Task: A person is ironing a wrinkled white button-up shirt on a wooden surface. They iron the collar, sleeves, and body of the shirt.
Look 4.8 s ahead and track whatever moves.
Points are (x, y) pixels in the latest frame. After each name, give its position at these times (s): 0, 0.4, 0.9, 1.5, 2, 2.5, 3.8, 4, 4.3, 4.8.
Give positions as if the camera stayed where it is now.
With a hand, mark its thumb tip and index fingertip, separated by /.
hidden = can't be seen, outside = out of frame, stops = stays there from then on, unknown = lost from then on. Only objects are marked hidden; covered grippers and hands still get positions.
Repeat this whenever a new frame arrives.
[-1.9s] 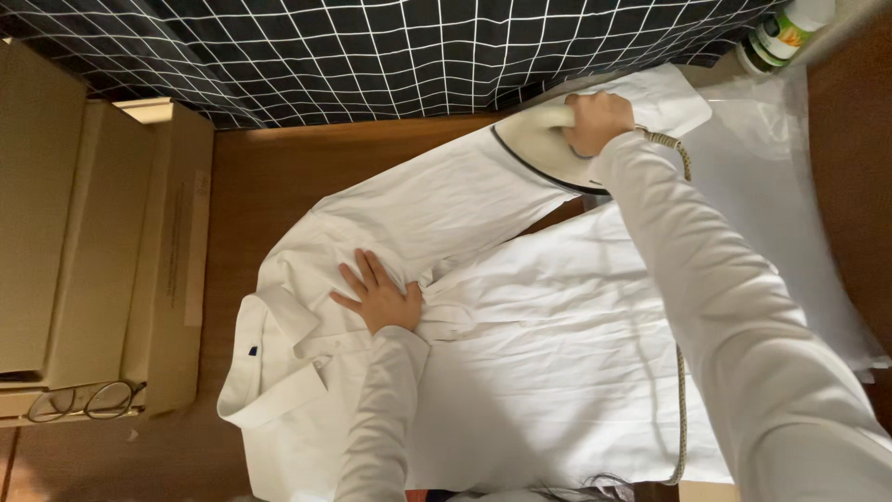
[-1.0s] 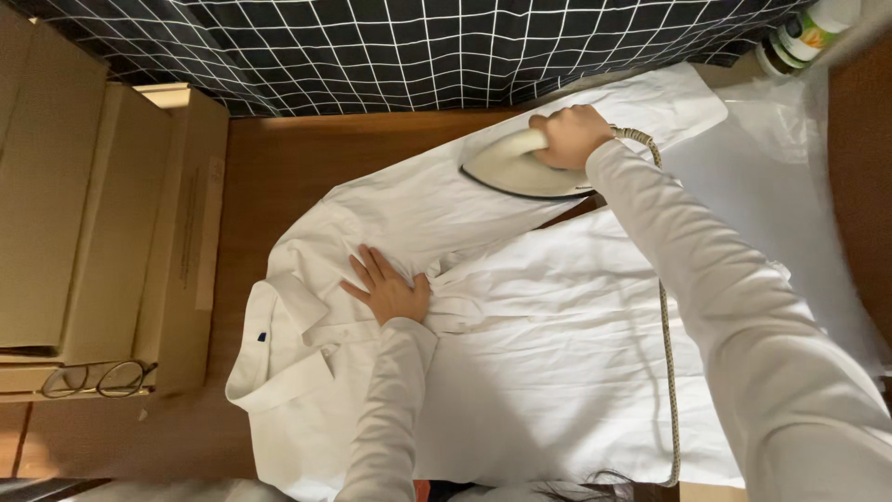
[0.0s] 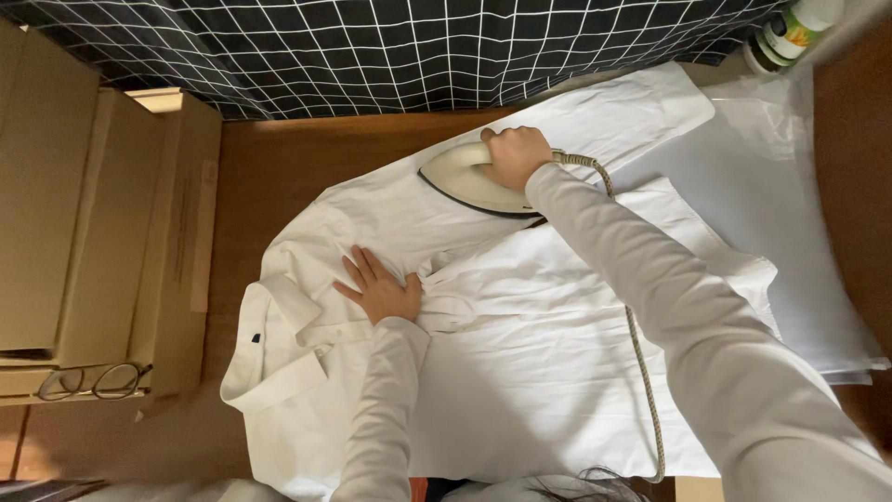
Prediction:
cream electric iron: (477, 179) (466, 174) (442, 198) (431, 198) (429, 189) (452, 172) (544, 178) (540, 154) (543, 158) (678, 236)
left hand: (412, 279)/(364, 251) (412, 278)/(363, 250) (411, 280)/(364, 251) (409, 278)/(361, 249) (410, 276)/(361, 248) (411, 277)/(360, 249) (409, 277)/(361, 248) (410, 278)/(362, 248) (410, 275)/(362, 247) (331, 265)/(346, 236)
right hand: (488, 166)/(489, 141) (472, 163)/(482, 141) (449, 187)/(451, 164) (439, 186)/(440, 162) (433, 180)/(435, 154) (456, 162)/(466, 141) (554, 165)/(562, 138) (548, 145)/(569, 123) (560, 153)/(577, 132) (699, 274)/(708, 287)

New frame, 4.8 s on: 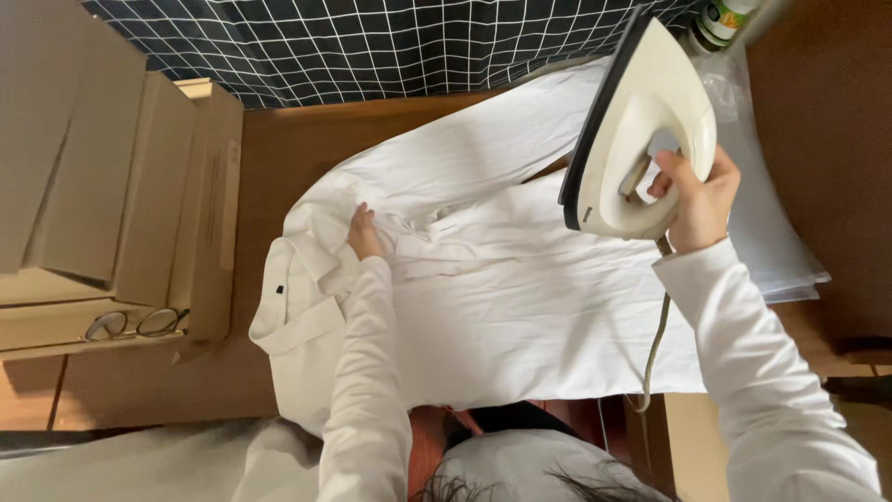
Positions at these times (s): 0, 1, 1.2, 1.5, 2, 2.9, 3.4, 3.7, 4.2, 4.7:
cream electric iron: (641, 132) (333, 364) (244, 405) (176, 430) (191, 400) (199, 388) stops
white button-up shirt: (488, 257) (488, 257) (488, 257) (488, 265) (494, 245) (493, 247) (496, 244) (497, 250) (510, 247) (475, 182)
left hand: (346, 229)/(359, 203) (354, 393)/(347, 388) (261, 420)/(256, 432) (193, 443)/(195, 464) (211, 416)/(213, 428) (258, 424)/(227, 432) (332, 405)/(321, 410) (336, 402)/(331, 391) (337, 318)/(342, 305) (315, 214)/(321, 212)
right hand: (658, 156)/(666, 167) (419, 394)/(411, 388) (473, 342)/(464, 324) (466, 333)/(458, 303) (475, 295)/(469, 267) (506, 288)/(501, 269) (669, 338)/(713, 324) (694, 343)/(763, 347) (716, 268)/(738, 270) (687, 157)/(707, 162)

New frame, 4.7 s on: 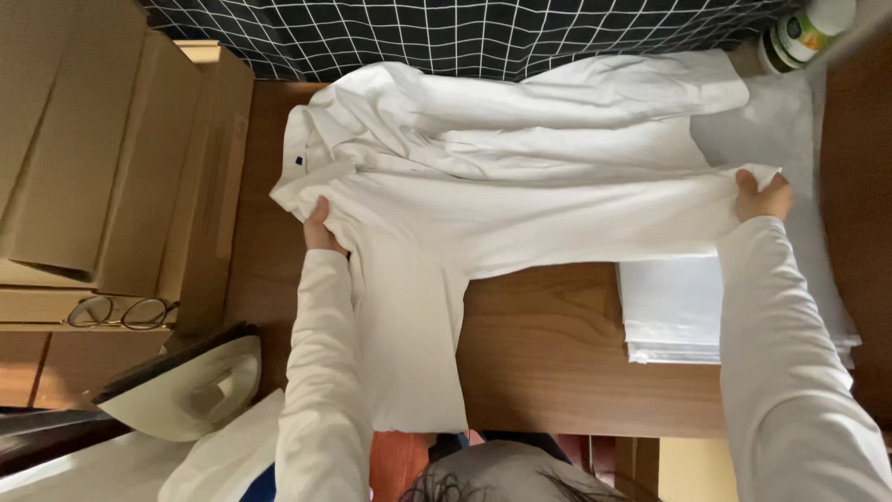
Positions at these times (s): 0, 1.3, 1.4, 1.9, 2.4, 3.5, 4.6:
white button-up shirt: (502, 174) (492, 189) (492, 189) (490, 189) (485, 191) (487, 193) (496, 173)
left hand: (325, 196)/(332, 192) (431, 288)/(422, 235) (435, 289)/(425, 241) (431, 282)/(425, 241) (412, 249)/(397, 212) (434, 243)/(425, 206) (476, 226)/(457, 189)
right hand: (739, 172)/(760, 180) (548, 288)/(552, 271) (520, 313)/(516, 304) (411, 363)/(425, 354) (488, 395)/(487, 393) (634, 350)/(656, 327) (597, 268)/(607, 232)

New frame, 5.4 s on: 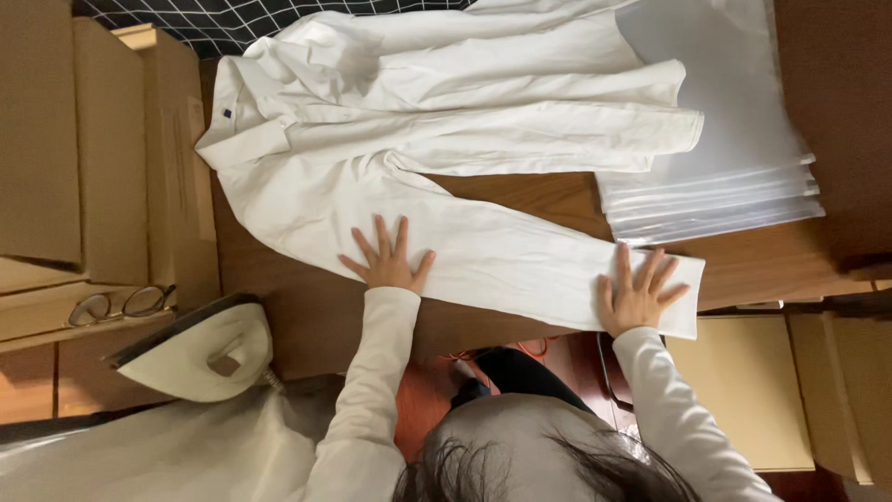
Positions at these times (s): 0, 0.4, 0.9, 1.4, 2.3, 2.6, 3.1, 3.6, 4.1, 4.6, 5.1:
cream electric iron: (206, 351) (206, 351) (196, 346) (254, 373) (434, 246) (352, 243) (341, 244) (339, 234) (331, 232) (321, 224) (337, 216)
left hand: (428, 256)/(403, 218) (301, 369)/(296, 365) (230, 350)/(210, 356) (253, 388)/(281, 376) (350, 283)/(333, 266) (357, 283)/(347, 272) (358, 287)/(349, 278) (355, 271)/(339, 278) stops
right hand: (603, 282)/(622, 246) (606, 278)/(625, 242) (559, 283)/(558, 257) (564, 276)/(563, 253) (440, 247)/(446, 222) (353, 241)/(359, 221) (333, 234)/(333, 213) (332, 224)/(334, 201) (321, 224)/(326, 201) (314, 215)/(321, 191) (329, 205)/(337, 179)

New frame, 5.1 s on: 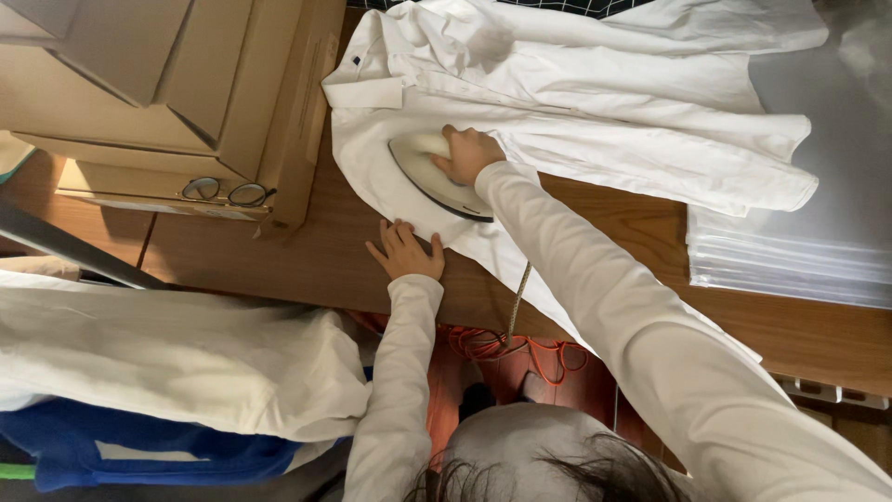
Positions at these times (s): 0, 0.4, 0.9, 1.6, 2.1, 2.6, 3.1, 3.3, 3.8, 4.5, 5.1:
cream electric iron: (438, 174) (452, 175) (474, 177) (487, 175) (479, 175) (462, 177) (450, 180) (439, 182) (428, 181) (486, 197) (491, 213)
left hand: (436, 237)/(413, 232) (436, 237)/(413, 232) (436, 237)/(413, 232) (435, 238)/(413, 231) (436, 237)/(414, 231) (437, 238)/(413, 231) (436, 238)/(414, 232) (437, 239)/(412, 231) (434, 238)/(412, 231) (425, 232)/(407, 227) (407, 184)/(400, 162)
right hand: (433, 162)/(446, 143) (450, 165)/(461, 144) (475, 168)/(489, 150) (485, 158)/(507, 149) (476, 159)/(499, 146) (468, 171)/(476, 151) (463, 169)/(460, 156) (452, 173)/(451, 156) (440, 170)/(437, 156) (498, 187)/(497, 173) (507, 203)/(503, 185)

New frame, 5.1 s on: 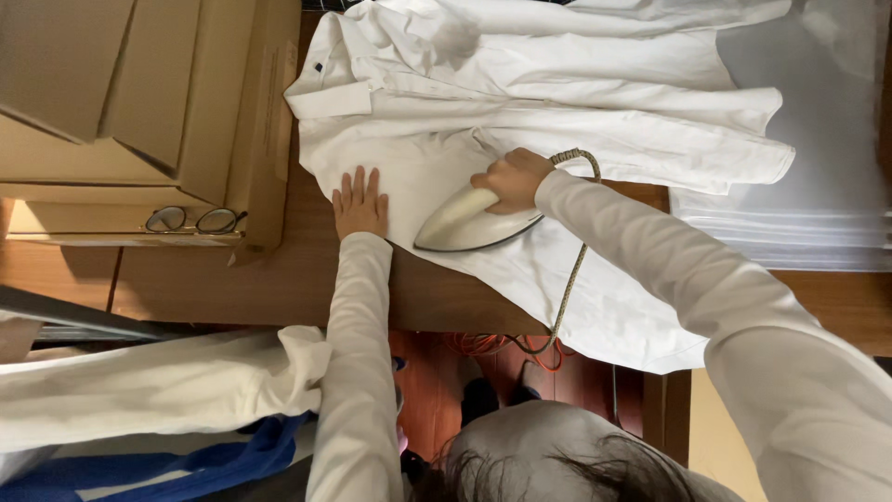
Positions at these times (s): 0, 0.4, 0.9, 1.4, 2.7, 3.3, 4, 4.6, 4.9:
cream electric iron: (474, 219) (485, 235) (487, 227) (501, 224) (524, 221) (536, 248) (560, 238) (573, 281) (589, 259)
left hand: (384, 196)/(376, 172) (385, 196)/(377, 172) (384, 195)/(376, 171) (384, 193)/(375, 168) (445, 180)/(443, 151) (478, 211)/(480, 180) (476, 207)/(481, 174) (475, 201)/(481, 169) (475, 200)/(480, 168)
right hand: (490, 207)/(483, 190) (502, 221)/(491, 204) (506, 221)/(502, 205) (523, 223)/(518, 207) (544, 224)/(544, 208) (554, 238)/(547, 220) (581, 240)/(582, 224) (595, 286)/(593, 267) (601, 260)/(610, 245)

